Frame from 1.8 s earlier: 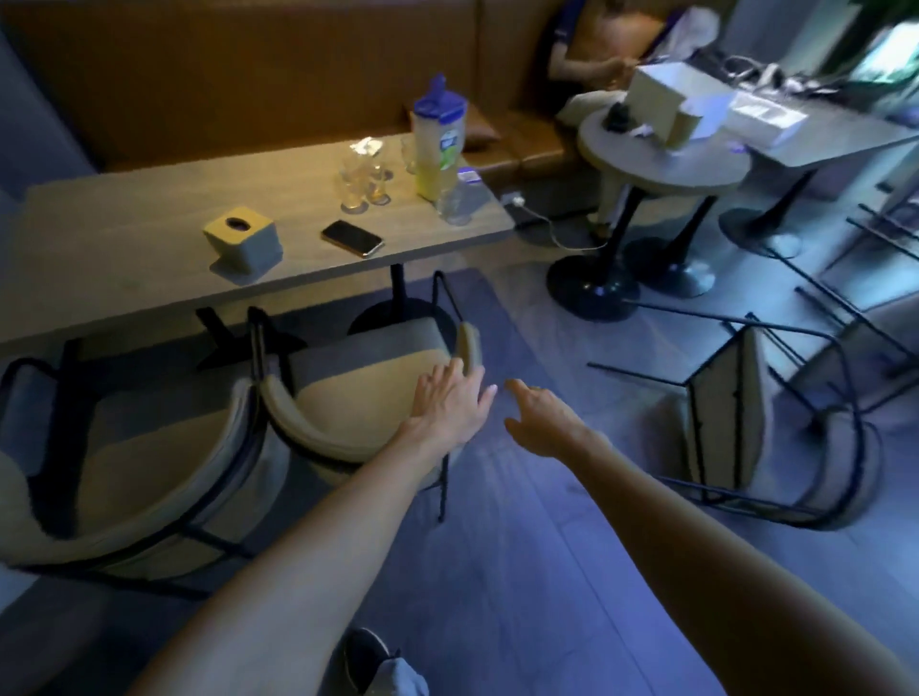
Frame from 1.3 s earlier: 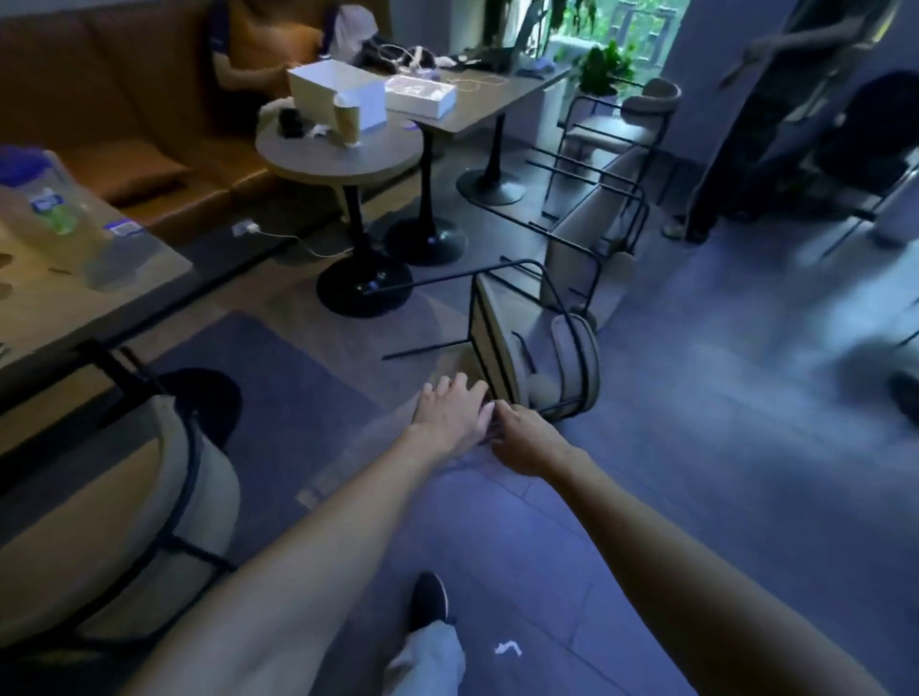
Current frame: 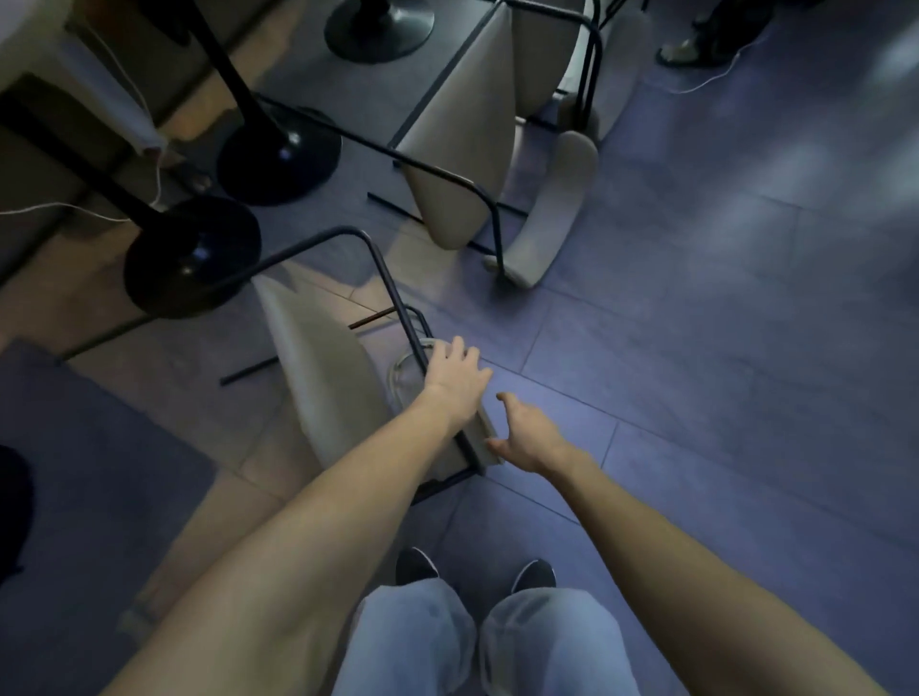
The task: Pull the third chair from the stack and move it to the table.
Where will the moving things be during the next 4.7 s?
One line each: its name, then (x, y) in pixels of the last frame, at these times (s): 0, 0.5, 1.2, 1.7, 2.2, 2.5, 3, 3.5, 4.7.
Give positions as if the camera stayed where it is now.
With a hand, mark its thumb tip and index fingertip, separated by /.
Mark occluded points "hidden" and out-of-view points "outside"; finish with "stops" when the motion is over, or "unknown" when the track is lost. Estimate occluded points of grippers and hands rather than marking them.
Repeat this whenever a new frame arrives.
beige padded chair with black metal frame: (345, 373) (343, 381) (294, 407) (225, 457) (131, 512) (89, 535) (78, 557) (81, 554) (1, 505)
left hand: (469, 394)/(480, 362) (472, 397)/(476, 381) (375, 452)/(397, 411) (135, 562)/(164, 521) outside outside outside outside outside
right hand: (487, 442)/(504, 397) (476, 438)/(482, 405) (417, 477)/(415, 448) (229, 604)/(225, 561) outside outside outside outside outside

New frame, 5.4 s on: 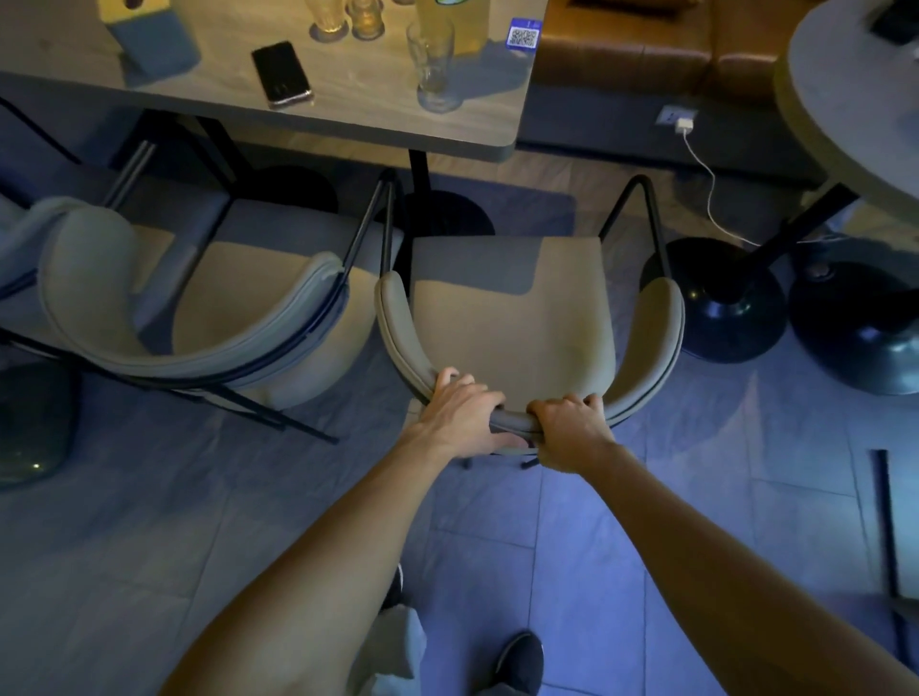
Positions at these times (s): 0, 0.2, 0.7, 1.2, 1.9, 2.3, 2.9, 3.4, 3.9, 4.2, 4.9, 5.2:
beige padded chair with black metal frame: (517, 333) (507, 325) (489, 331) (477, 327) (572, 304) stops
beige padded chair with black metal frame: (72, 208) (72, 208) (72, 208) (72, 208) (72, 208) (72, 208) (72, 208) (72, 208) outside outside outside outside
left hand: (529, 445)/(490, 421) (475, 436)/(475, 401) (294, 342)/(290, 289) (278, 353)/(289, 283) (134, 394)/(120, 324) outside outside outside outside outside outside outside
right hand: (537, 438)/(533, 422) (480, 426)/(485, 403) (420, 384)/(436, 378) (417, 380)/(435, 376) (194, 385)/(223, 323) outside outside outside outside outside outside outside

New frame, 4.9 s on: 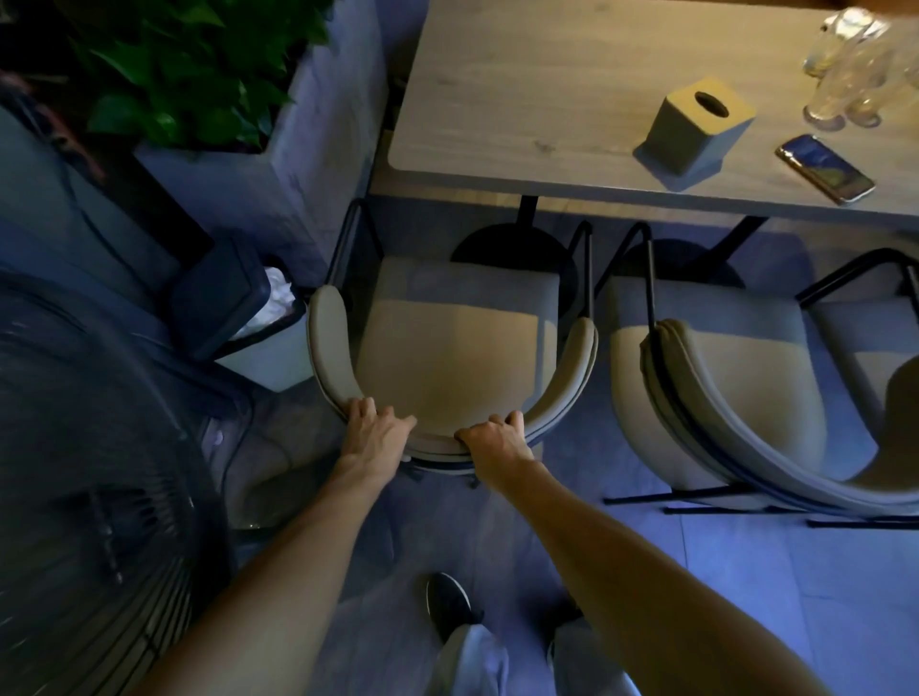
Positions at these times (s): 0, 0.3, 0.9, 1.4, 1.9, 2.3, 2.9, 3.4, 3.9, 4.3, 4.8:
beige padded chair with black metal frame: (747, 395) (747, 395) (747, 395) (761, 394) (761, 390) (745, 393) (719, 391) (711, 387) stops
left hand: (407, 446)/(406, 424) (417, 440)/(416, 421) (547, 426)/(543, 385) (719, 413)/(730, 389) (728, 422)/(720, 411) (706, 419)/(702, 408) (678, 414)/(675, 401) (665, 409)/(659, 394) (662, 413)/(658, 402) (664, 412)/(660, 401) (670, 419)/(665, 403)
right hand: (474, 456)/(463, 445) (496, 455)/(470, 435) (546, 422)/(545, 405) (714, 441)/(727, 407) (751, 465)/(728, 421) (732, 467)/(712, 419) (700, 471)/(684, 419) (684, 466)/(670, 422) (691, 468)/(671, 425) (693, 466)/(674, 423) (706, 471)/(688, 435)

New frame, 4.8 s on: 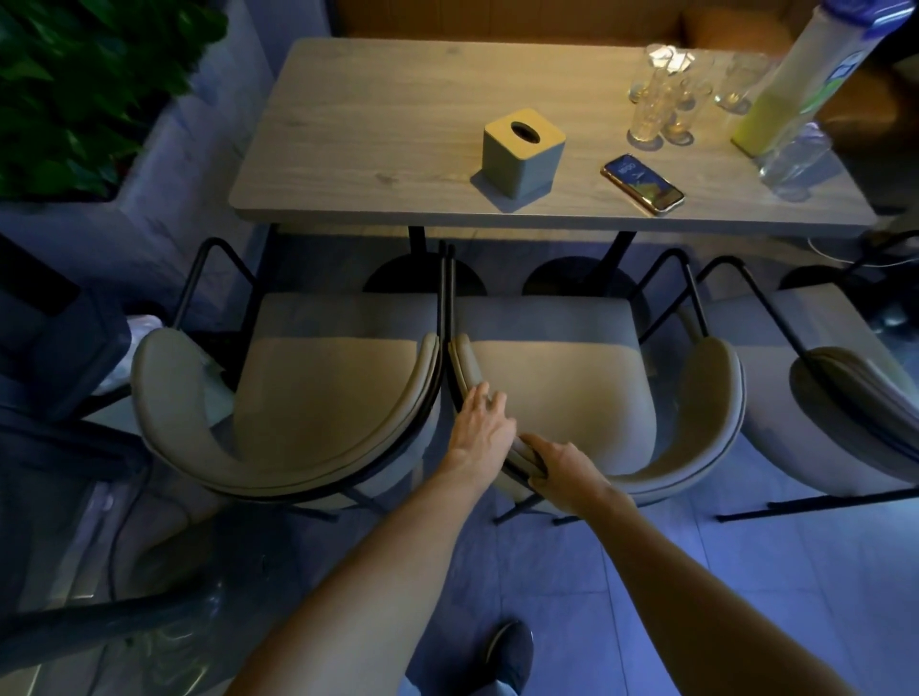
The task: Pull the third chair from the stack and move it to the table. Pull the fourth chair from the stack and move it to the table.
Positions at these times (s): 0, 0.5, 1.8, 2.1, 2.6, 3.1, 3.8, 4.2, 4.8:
beige padded chair with black metal frame: (818, 387) (818, 387) (818, 387) outside outside outside outside outside outside
left hand: (500, 433)/(500, 416) (576, 482)/(579, 457) outside outside outside outside (888, 496)/(868, 475) (905, 486)/(886, 470) (885, 487)/(878, 470)
right hand: (536, 481)/(523, 447) (622, 495)/(617, 441) outside outside outside outside outside/(878, 488) outside/(892, 477) outside/(883, 489)

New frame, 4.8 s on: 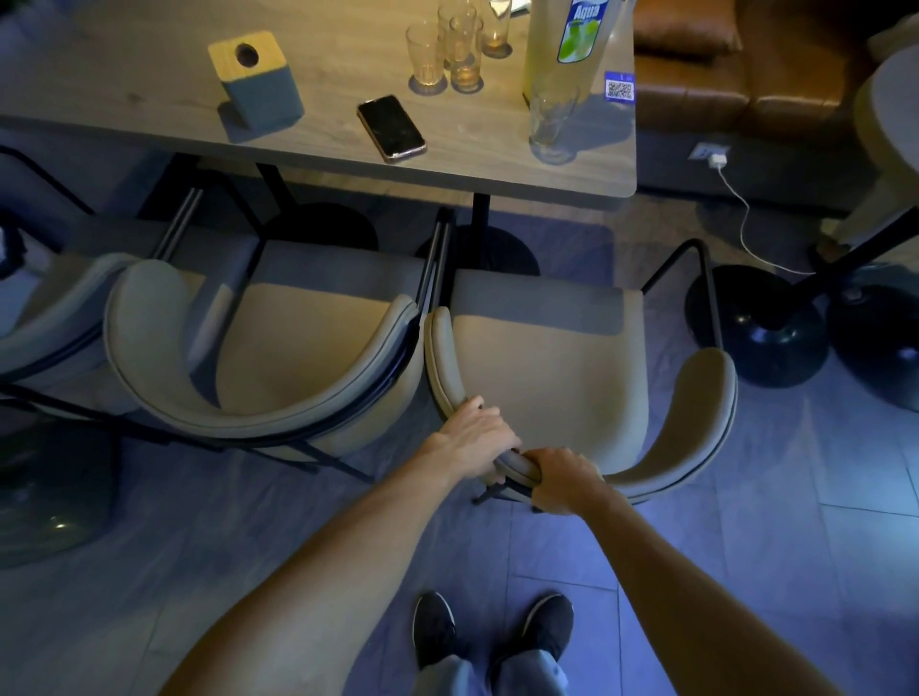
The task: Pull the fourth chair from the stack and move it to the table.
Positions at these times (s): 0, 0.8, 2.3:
beige padded chair with black metal frame: (557, 380) (544, 379) (530, 386)
left hand: (498, 466)/(503, 450) (361, 384)/(345, 367) (358, 392)/(346, 385)
right hand: (534, 494)/(523, 473) (444, 394)/(460, 378) (423, 404)/(453, 381)

